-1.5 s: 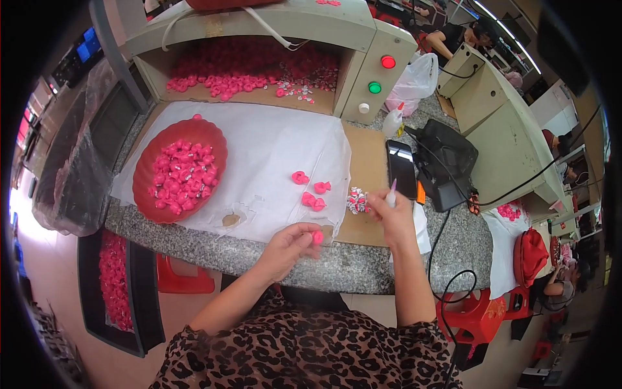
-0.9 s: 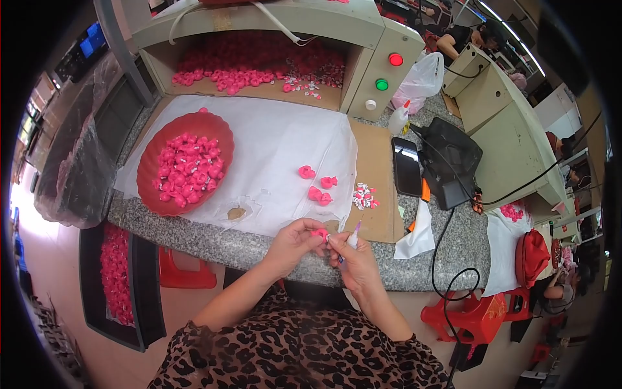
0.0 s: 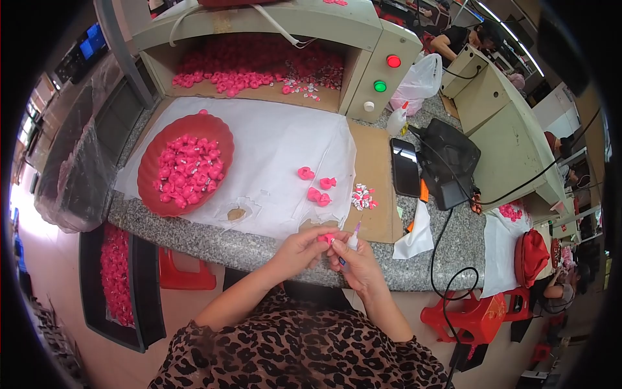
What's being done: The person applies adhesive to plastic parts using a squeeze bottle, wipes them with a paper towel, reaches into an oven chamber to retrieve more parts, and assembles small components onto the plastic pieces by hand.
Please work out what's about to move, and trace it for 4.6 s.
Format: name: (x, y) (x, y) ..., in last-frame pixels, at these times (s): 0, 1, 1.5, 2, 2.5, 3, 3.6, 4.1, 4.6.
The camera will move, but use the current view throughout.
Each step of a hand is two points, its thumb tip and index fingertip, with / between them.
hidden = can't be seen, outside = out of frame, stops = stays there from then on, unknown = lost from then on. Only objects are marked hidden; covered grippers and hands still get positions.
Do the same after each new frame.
small translucent glue bottle: (352, 243) (351, 247) (350, 248) (351, 246) (350, 244) (352, 244) (350, 247) (345, 254) (340, 245)
pink plastic toy part: (328, 238) (325, 238) (325, 237) (326, 237) (326, 235) (323, 236) (218, 167) hidden hidden
pink plastic toy part: (313, 194) (313, 194) (313, 194) (313, 194) (313, 194) (313, 194) (313, 194) (314, 197) (320, 236)
left hand: (328, 245)/(336, 230) (330, 243)/(336, 242) (331, 243)/(337, 243) (332, 242)/(336, 243) (330, 244)/(338, 240) (319, 243)/(326, 243) (219, 175)/(230, 170) (315, 208)/(318, 190) (322, 242)/(321, 237)
right hand: (338, 242)/(331, 238) (338, 240)/(328, 241) (339, 240)/(330, 241) (338, 239)/(331, 243) (338, 238)/(330, 242) (343, 236)/(338, 244) (341, 238)/(339, 245) (350, 239)/(339, 239) (348, 232)/(336, 229)

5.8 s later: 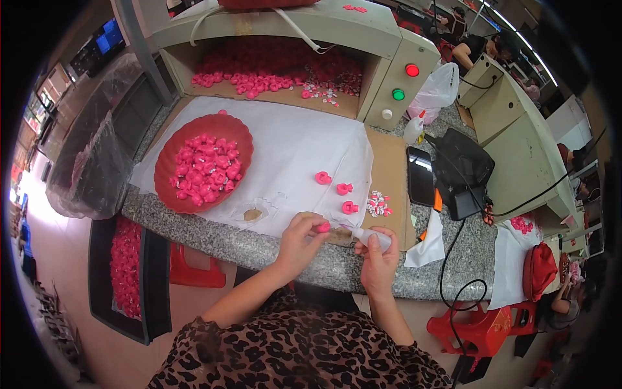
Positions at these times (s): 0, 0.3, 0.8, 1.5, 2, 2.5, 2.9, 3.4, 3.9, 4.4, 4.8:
small translucent glue bottle: (374, 239) (368, 249) (367, 250) (366, 249) (370, 245) (379, 239) (374, 240) (373, 240) (372, 244) stops
right hand: (372, 239)/(375, 232) (363, 249)/(369, 242) (360, 249)/(368, 243) (360, 248)/(368, 242) (363, 244)/(369, 239) (376, 238)/(379, 233) (369, 239)/(373, 232) (366, 240)/(371, 233) (366, 244)/(372, 238) stops

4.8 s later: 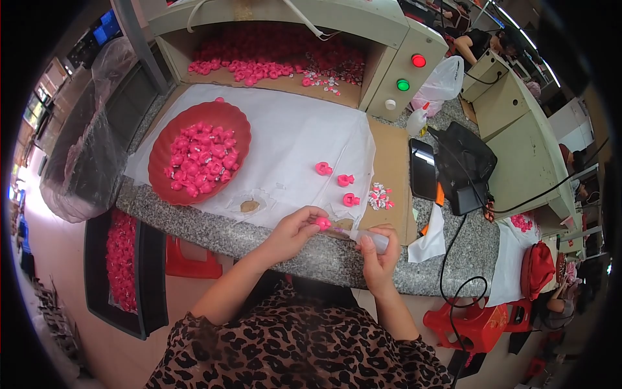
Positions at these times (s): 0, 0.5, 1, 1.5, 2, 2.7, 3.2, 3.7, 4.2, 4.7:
small translucent glue bottle: (373, 241) (375, 239) (373, 243) (364, 248) (365, 248) (374, 241) (408, 210) (410, 214) (366, 238) (362, 236)
pink plastic toy part: (323, 223) (322, 223) (319, 222) (318, 224) (317, 224) (314, 224) (333, 228) (332, 230) stops
tiny pink and white component: hidden hidden hidden hidden hidden hidden (389, 202) (386, 209) (341, 236) (337, 235)
left hand: (319, 230)/(326, 220) (321, 230)/(326, 219) (320, 233)/(320, 220) (322, 233)/(316, 225) (322, 233)/(315, 225) (321, 234)/(313, 224) (335, 239)/(330, 231) (334, 240)/(339, 224) (333, 237)/(339, 227) (333, 240)/(338, 230)
right hand: (367, 239)/(372, 235) (369, 237)/(373, 232) (369, 241)/(373, 235) (357, 247)/(365, 240) (358, 246)/(366, 240) (371, 243)/(378, 233) (405, 209)/(403, 202) (390, 211)/(390, 213) (347, 234)/(346, 239) (344, 235)/(343, 236)

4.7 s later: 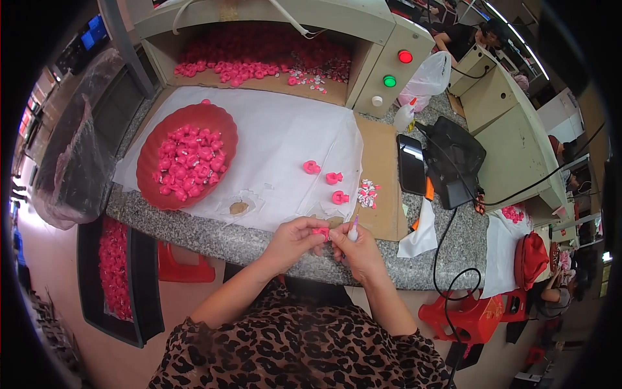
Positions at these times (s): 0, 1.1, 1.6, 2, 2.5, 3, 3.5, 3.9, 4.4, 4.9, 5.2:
small translucent glue bottle: (353, 233) (349, 244) (351, 244) (351, 244) (351, 245) (352, 243) (351, 244) (350, 248) (340, 251) (351, 253) (362, 242)
pink plastic toy part: (323, 232) (327, 234) (327, 234) (326, 234) (329, 235) (329, 234) (328, 238) (325, 233) (199, 165) hidden hidden
pink plastic toy part: (339, 197) (339, 197) (339, 197) (339, 197) (339, 197) (339, 197) (339, 197) (339, 197) (339, 197) (344, 198) (341, 217)
left hand: (323, 239)/(329, 228) (328, 238)/(338, 237) (332, 240)/(338, 240) (332, 241)/(339, 237) (335, 239)/(341, 238) (337, 237)/(341, 237) (336, 249)/(337, 232) (323, 239)/(333, 241) (205, 173)/(222, 165) (333, 206)/(346, 195) (341, 227)/(343, 219)
right hand: (334, 233)/(334, 235) (338, 236)/(331, 239) (338, 236)/(330, 239) (339, 236)/(331, 239) (341, 235)/(333, 241) (342, 234)/(333, 240) (344, 233)/(335, 239) (349, 232)/(338, 241) (346, 238)/(338, 234) (363, 240)/(351, 233) (371, 234)/(361, 226)

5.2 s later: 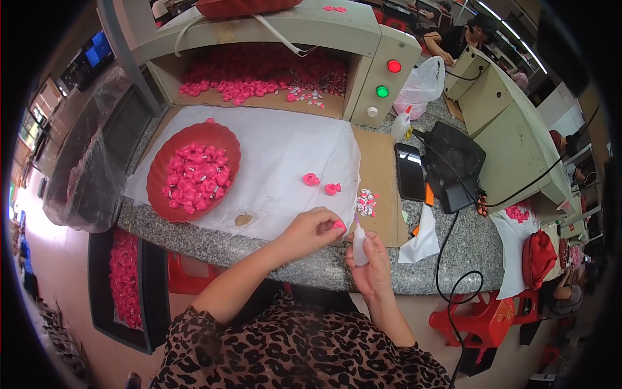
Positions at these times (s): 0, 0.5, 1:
pink plastic toy part: (339, 226) (311, 233) (311, 233)
left hand: (339, 235)/(341, 227) (319, 242)/(318, 229) (315, 241)/(315, 229)
right hand: (367, 241)/(359, 234) (371, 239)/(361, 231) (351, 251)/(357, 245)

